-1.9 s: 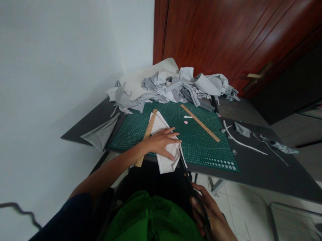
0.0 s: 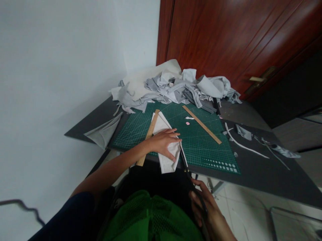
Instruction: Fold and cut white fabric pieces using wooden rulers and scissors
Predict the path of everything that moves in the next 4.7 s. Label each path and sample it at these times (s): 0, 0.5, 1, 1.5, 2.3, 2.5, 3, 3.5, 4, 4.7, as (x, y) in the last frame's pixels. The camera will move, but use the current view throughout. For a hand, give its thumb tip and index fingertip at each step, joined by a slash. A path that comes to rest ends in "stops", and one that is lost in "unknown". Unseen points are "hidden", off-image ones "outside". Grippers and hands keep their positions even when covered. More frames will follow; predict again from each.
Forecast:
black scissors: (190, 182) (189, 179) (189, 180) (189, 180) (187, 174) stops
left hand: (174, 162)/(182, 141) (175, 159)/(180, 139) (175, 158)/(178, 141) (174, 159)/(178, 140) (176, 158)/(178, 138) (176, 158)/(178, 138) (176, 158)/(179, 138) (176, 158)/(180, 139) (177, 157)/(179, 138) (150, 135)/(153, 131)
right hand: (192, 189)/(190, 181) (190, 185)/(189, 177) (188, 185)/(188, 177) (188, 187)/(188, 177) (187, 178)/(187, 171) (186, 178)/(187, 171) (186, 179)/(187, 171) (186, 180)/(186, 170) (186, 179)/(185, 170) (193, 181)/(188, 174)

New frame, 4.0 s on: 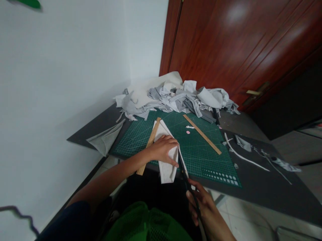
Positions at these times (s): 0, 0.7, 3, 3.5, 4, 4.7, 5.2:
black scissors: (188, 184) (187, 185) hidden hidden hidden (191, 197) (190, 194)
folded white fabric piece: (167, 153) (166, 150) (170, 164) stops
wide wooden ruler: (149, 144) (145, 143) (140, 137) stops
left hand: (178, 167)/(180, 147) (152, 143)/(154, 138) (178, 158)/(174, 158) (178, 160)/(186, 160) (178, 156)/(184, 159) (177, 160)/(184, 161) (177, 167)/(183, 160)
right hand: (187, 190)/(186, 181) (194, 193)/(189, 185) unknown

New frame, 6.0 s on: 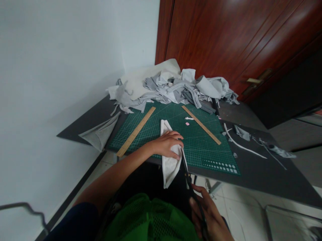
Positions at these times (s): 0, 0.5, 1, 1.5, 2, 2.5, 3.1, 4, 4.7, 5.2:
black scissors: (190, 185) (190, 186) (190, 186) (190, 180) (189, 178) (190, 178) (188, 178) (188, 178) (189, 176) (189, 167)
left hand: (178, 159)/(182, 149) (178, 159)/(182, 148) (178, 159)/(182, 148) (179, 160)/(181, 143) (180, 160)/(182, 144) (180, 160)/(182, 143) (180, 161)/(182, 144) (181, 160)/(180, 142) (181, 161)/(179, 142) (182, 157)/(176, 141)
right hand: (192, 197)/(190, 187) (192, 197)/(190, 186) (192, 197)/(190, 187) (192, 189)/(190, 182) (190, 184)/(190, 178) (191, 185)/(190, 178) (189, 186)/(188, 179) (189, 186)/(189, 178) (193, 182)/(191, 177) (192, 174)/(190, 170)

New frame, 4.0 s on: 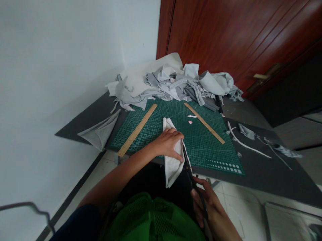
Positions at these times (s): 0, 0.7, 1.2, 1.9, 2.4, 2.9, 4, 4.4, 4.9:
black scissors: (192, 179) (193, 177) (193, 168) (194, 177) (193, 176) (192, 177) (190, 170) stops
left hand: (183, 160)/(183, 141) (184, 161)/(182, 141) (185, 157)/(179, 141) (180, 152)/(180, 145) (181, 154)/(180, 144) (182, 155)/(180, 143) (181, 156)/(179, 140) (180, 156)/(176, 141) (181, 156)/(179, 139)
right hand: (193, 188)/(192, 179) (197, 184)/(194, 178) (196, 175)/(193, 171) (198, 188)/(195, 180) (195, 187)/(193, 178) (194, 189)/(192, 180) (193, 181)/(191, 174) (192, 183)/(190, 174) (193, 179)/(192, 173)

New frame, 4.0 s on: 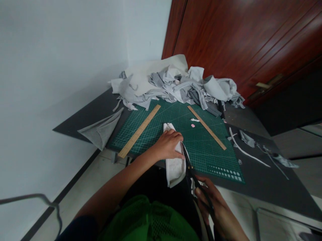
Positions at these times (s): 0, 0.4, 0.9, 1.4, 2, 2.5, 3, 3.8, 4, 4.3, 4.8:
black scissors: (193, 175) (193, 176) (194, 175) (192, 172) (192, 173) (191, 170) (196, 185) (193, 182) stops
folded white fabric piece: (175, 157) (175, 158) (175, 158) (175, 158) (175, 158) (175, 159) (175, 164) (175, 160) stops
left hand: (183, 159)/(182, 143) (182, 160)/(180, 144) (183, 160)/(182, 142) (184, 160)/(183, 141) (183, 160)/(183, 140) (185, 161)/(180, 144) (180, 154)/(178, 154) (178, 155)/(184, 144) (178, 155)/(184, 144) (179, 157)/(184, 144) (180, 158)/(184, 144)
right hand: (196, 187)/(193, 179) (195, 189)/(192, 179) (197, 185)/(194, 178) (193, 181)/(191, 173) (193, 183)/(191, 173) (194, 180)/(192, 174) (202, 200)/(197, 189) (197, 192)/(194, 183) (198, 194)/(195, 184) (196, 192)/(193, 183) (195, 193)/(192, 182)

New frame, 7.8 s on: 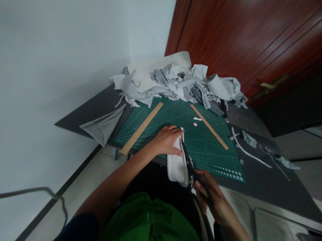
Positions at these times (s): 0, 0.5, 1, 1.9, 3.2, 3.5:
black scissors: (192, 169) (190, 164) (190, 164) (190, 163) (188, 157) (188, 157)
left hand: (182, 156)/(185, 132) (183, 156)/(184, 125) (183, 156)/(185, 124) (182, 149)/(179, 130) (182, 148)/(177, 136) (182, 148)/(177, 135)
right hand: (195, 180)/(193, 173) (192, 172)/(192, 167) (192, 173)/(192, 167) (194, 172)/(193, 166) (190, 165)/(189, 160) (189, 166)/(189, 160)

